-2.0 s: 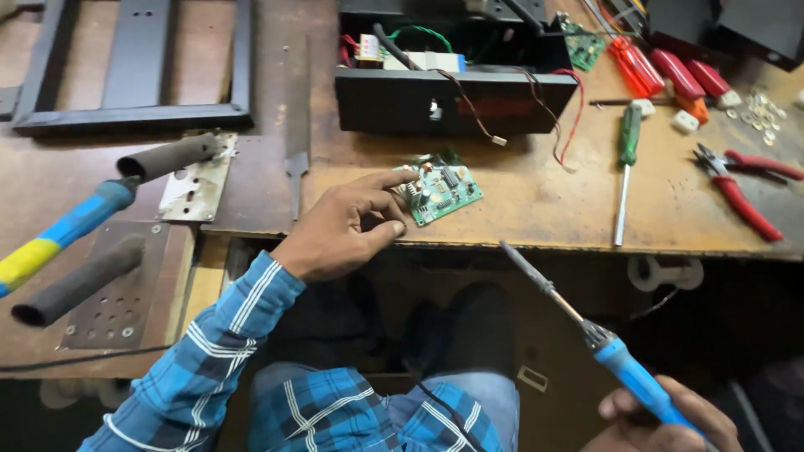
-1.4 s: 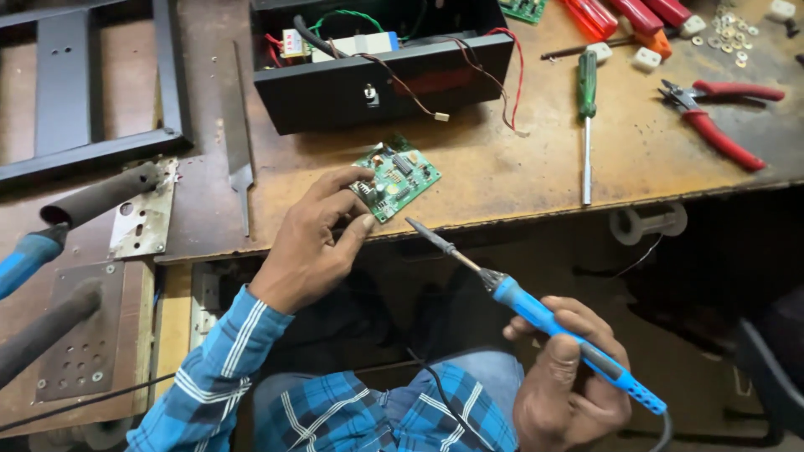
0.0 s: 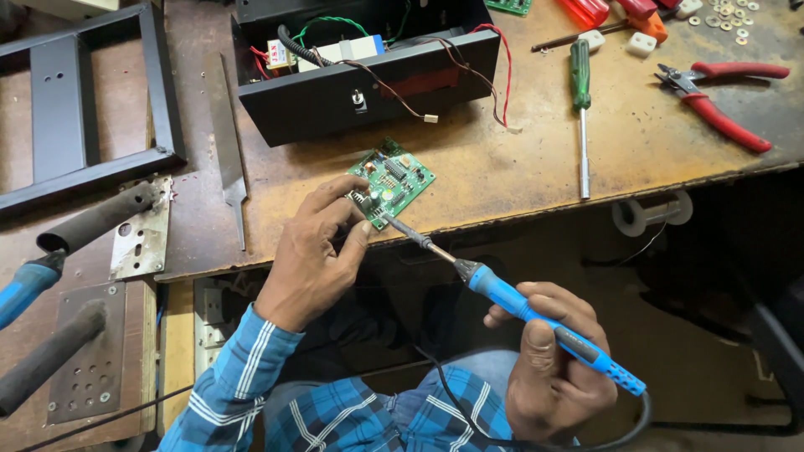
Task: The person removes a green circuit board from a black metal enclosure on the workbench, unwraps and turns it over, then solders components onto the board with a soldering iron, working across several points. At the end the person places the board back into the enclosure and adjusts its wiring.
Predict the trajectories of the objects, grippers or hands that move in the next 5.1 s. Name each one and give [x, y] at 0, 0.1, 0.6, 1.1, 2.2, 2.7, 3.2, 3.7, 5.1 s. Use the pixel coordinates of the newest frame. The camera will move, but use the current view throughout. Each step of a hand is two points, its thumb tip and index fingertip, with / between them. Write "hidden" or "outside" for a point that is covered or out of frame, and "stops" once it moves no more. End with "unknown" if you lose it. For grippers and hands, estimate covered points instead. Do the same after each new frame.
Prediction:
blue-handled soldering iron: [492, 285] [492, 285] [492, 282] [504, 255] [513, 266] [509, 265] [506, 261] [505, 263] [521, 260]
right hand: [537, 321]/[534, 302] [538, 322]/[537, 303] [538, 318]/[537, 297] [551, 266]/[548, 248] [574, 286]/[560, 263] [569, 282]/[554, 262] [564, 281]/[552, 262] [563, 282]/[552, 262] [579, 275]/[564, 260]

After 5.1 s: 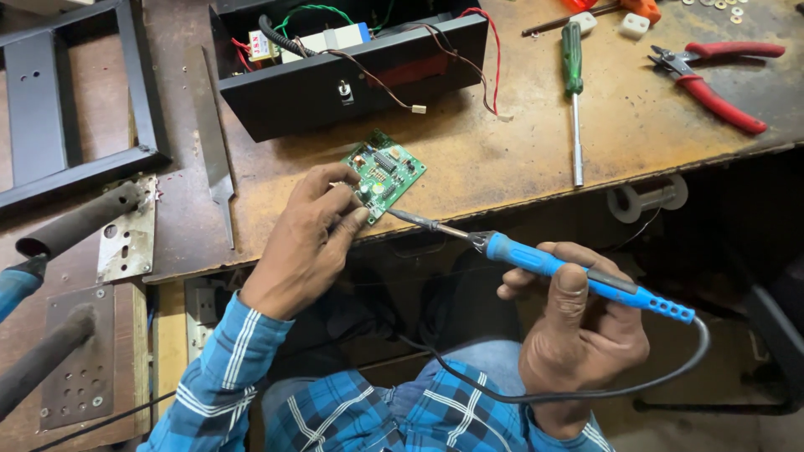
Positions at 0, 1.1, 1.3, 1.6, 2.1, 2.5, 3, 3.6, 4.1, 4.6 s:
blue-handled soldering iron: [513, 252] [502, 250] [503, 250] [500, 250] [500, 249] [500, 250] [502, 240] [509, 230] [532, 239] [526, 259]
right hand: [571, 267]/[557, 251] [560, 264]/[550, 242] [558, 265]/[549, 245] [555, 265]/[544, 246] [553, 263]/[544, 245] [556, 266]/[544, 246] [556, 247]/[550, 231] [568, 227]/[557, 219] [602, 244]/[579, 234] [595, 276]/[575, 255]

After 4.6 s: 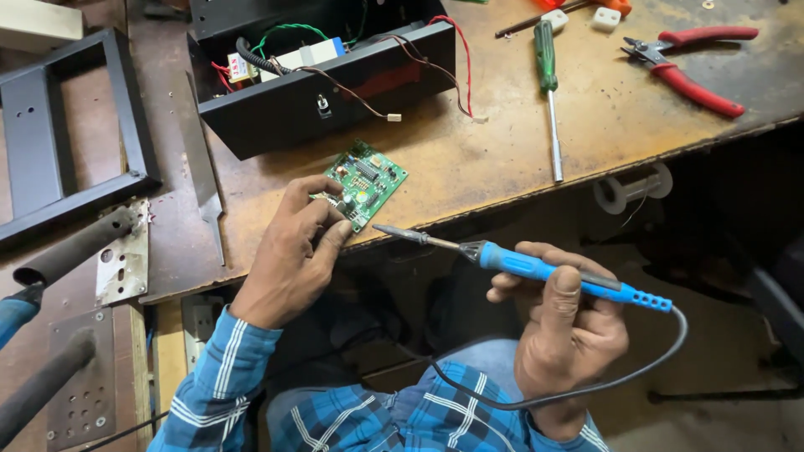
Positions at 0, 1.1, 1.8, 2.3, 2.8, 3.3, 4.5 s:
blue-handled soldering iron: [504, 260] [488, 256] [486, 256] [486, 254] [486, 253] [487, 253] [519, 261]
left hand: [346, 229]/[342, 229] [348, 231]/[342, 229] [349, 230]/[342, 228] [349, 232]/[341, 233] [347, 235]/[342, 233] [346, 235]/[342, 233] [330, 232]/[333, 233]
right hand: [569, 272]/[551, 253] [547, 263]/[533, 246] [547, 264]/[530, 245] [545, 260]/[526, 244] [543, 261]/[527, 242] [543, 259]/[529, 242] [587, 268]/[561, 253]

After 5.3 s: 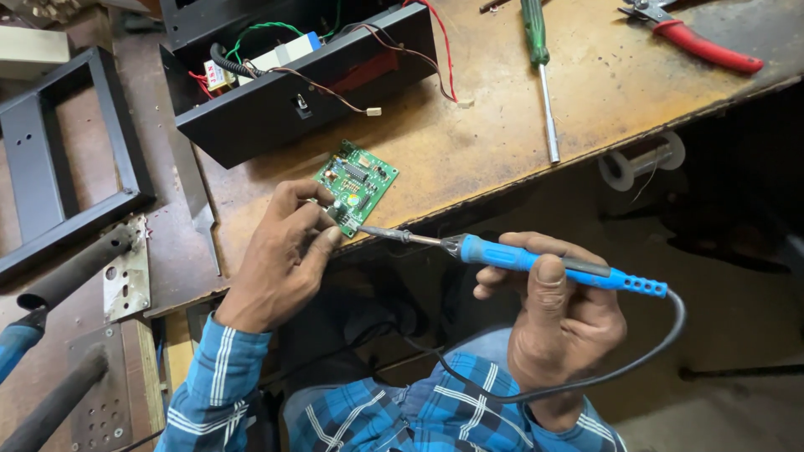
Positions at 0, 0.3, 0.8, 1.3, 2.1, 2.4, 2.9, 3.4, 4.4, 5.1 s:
small green circuit board: [356, 188] [355, 188] [354, 189] [354, 188] [357, 185] [357, 185] [344, 176] [350, 183] [405, 135] [308, 188]
blue-handled soldering iron: [489, 254] [482, 251] [476, 250] [474, 250] [481, 249] [513, 244] [544, 253] [544, 259] [637, 226] [681, 196]
left hand: [335, 236]/[330, 236] [336, 235]/[330, 234] [337, 234]/[330, 235] [337, 236]/[330, 237] [335, 235]/[332, 234] [327, 226]/[329, 227] [286, 197]/[309, 185] [293, 200]/[304, 206] [358, 152]/[354, 98] [302, 210]/[280, 135]
right hand: [551, 261]/[534, 241] [543, 258]/[528, 239] [536, 259]/[523, 239] [533, 255]/[520, 236] [538, 258]/[531, 235] [581, 249]/[563, 228] [632, 258]/[591, 247] [631, 263]/[592, 245] [768, 269]/[719, 230] outside/[759, 214]

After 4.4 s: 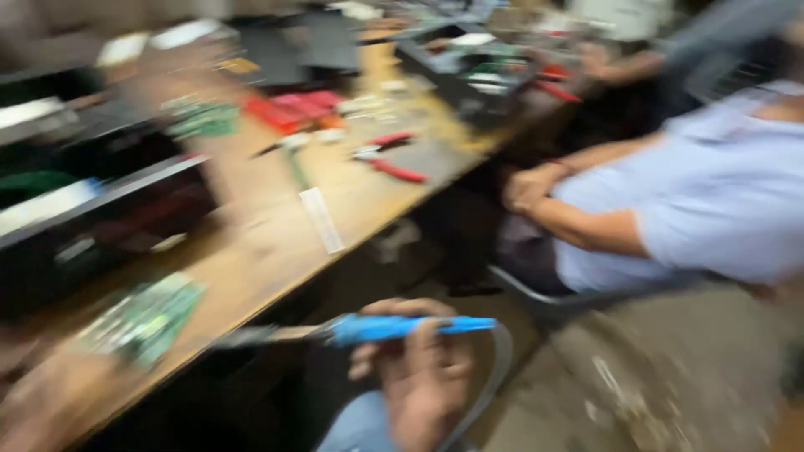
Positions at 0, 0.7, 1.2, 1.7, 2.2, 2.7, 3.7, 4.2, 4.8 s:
small green circuit board: [144, 320] [2, 441] outside outside outside [29, 438] [43, 425] [35, 428] [29, 429]
blue-handled soldering iron: [358, 329] [396, 283] [394, 299] [326, 355] [304, 375] [283, 379] [226, 382] [210, 386] [198, 387]
left hand: [81, 360]/[61, 305] outside outside outside/[21, 441] outside outside outside/[28, 447] outside outside
right hand: [425, 327]/[400, 311] [461, 281]/[435, 280] [453, 285]/[426, 279] [388, 352]/[368, 345] [363, 363]/[344, 359] [343, 360]/[323, 347] [285, 362]/[266, 346] [269, 364]/[250, 349] [256, 364]/[240, 350]

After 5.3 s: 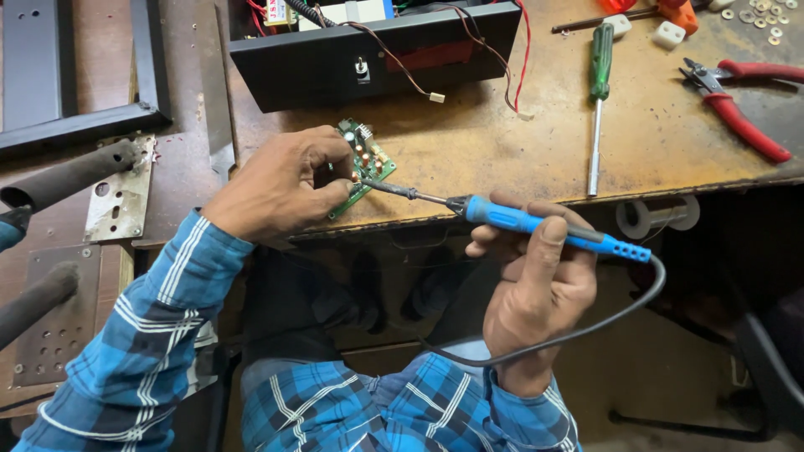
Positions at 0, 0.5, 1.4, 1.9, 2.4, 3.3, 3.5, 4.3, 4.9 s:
blue-handled soldering iron: [489, 213] [496, 205] [505, 221] [492, 218] [484, 215] [482, 222] [501, 226] [509, 239] [502, 234]
left hand: [343, 187]/[338, 174] [346, 187]/[344, 175] [344, 194]/[343, 181] [344, 190]/[340, 179] [344, 193]/[338, 185] [340, 198]/[344, 186] [340, 201]/[345, 183] [346, 201]/[353, 186] [350, 200]/[355, 187]
right hand: [557, 224]/[537, 204] [570, 214]/[544, 198] [578, 234]/[550, 213] [564, 230]/[539, 208] [555, 225]/[531, 204] [549, 239]/[535, 214] [574, 247]/[553, 219] [582, 258]/[557, 231] [572, 254]/[549, 228]

